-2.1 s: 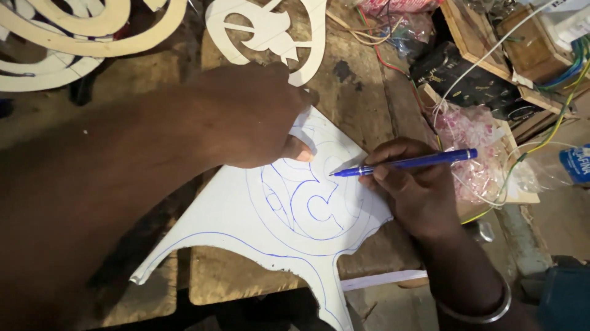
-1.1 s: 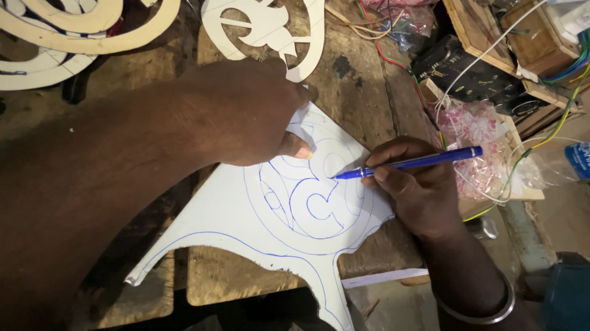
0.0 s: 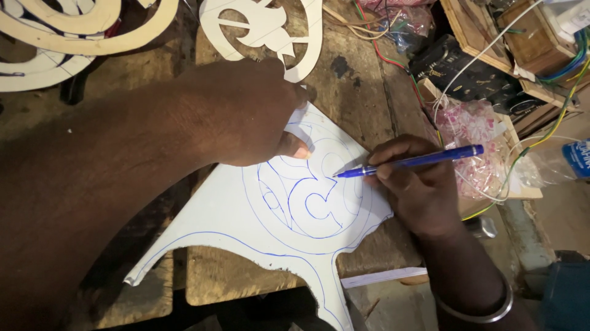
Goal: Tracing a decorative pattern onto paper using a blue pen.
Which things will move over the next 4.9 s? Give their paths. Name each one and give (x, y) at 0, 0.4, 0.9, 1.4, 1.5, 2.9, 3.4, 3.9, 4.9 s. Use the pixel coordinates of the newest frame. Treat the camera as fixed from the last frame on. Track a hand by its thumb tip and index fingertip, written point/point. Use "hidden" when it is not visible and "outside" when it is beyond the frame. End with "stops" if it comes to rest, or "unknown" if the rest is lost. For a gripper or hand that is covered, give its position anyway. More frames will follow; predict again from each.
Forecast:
right hand: (384, 171)/(380, 161) (373, 168)/(372, 161) (372, 168)/(371, 161) (373, 167)/(372, 160) (373, 168)/(372, 160) (371, 160)/(369, 154) (371, 157)/(369, 151) (383, 150)/(382, 142) (376, 153)/(375, 148)

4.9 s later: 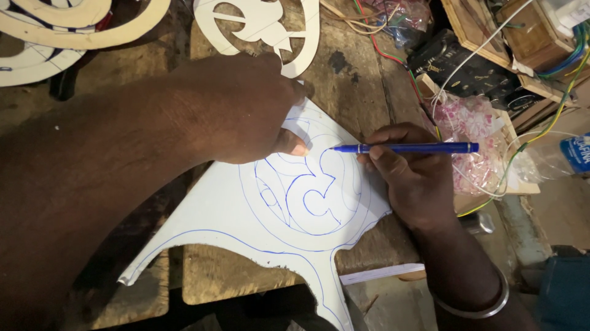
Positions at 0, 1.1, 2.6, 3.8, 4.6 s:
blue pen: (406, 148) (415, 148) (417, 150) (418, 156) (416, 161)
left hand: (299, 152)/(290, 92) (299, 153)/(289, 93) (299, 153)/(287, 96) (298, 153)/(281, 102) (296, 152)/(280, 102)
right hand: (374, 149)/(373, 144) (385, 151)/(384, 143) (386, 152)/(384, 146) (392, 168)/(388, 156) (388, 176)/(385, 166)

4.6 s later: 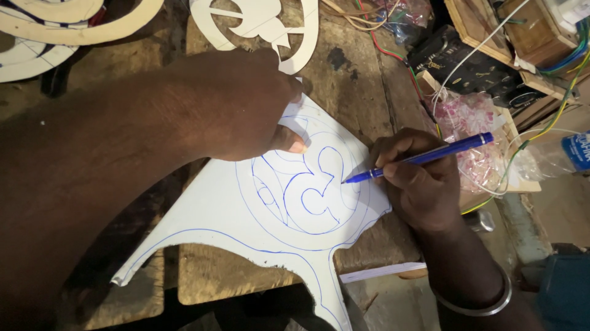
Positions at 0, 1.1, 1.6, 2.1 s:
right hand: (390, 175)/(387, 165) (390, 183)/(384, 176) (390, 185)/(385, 179) (397, 187)/(389, 181)

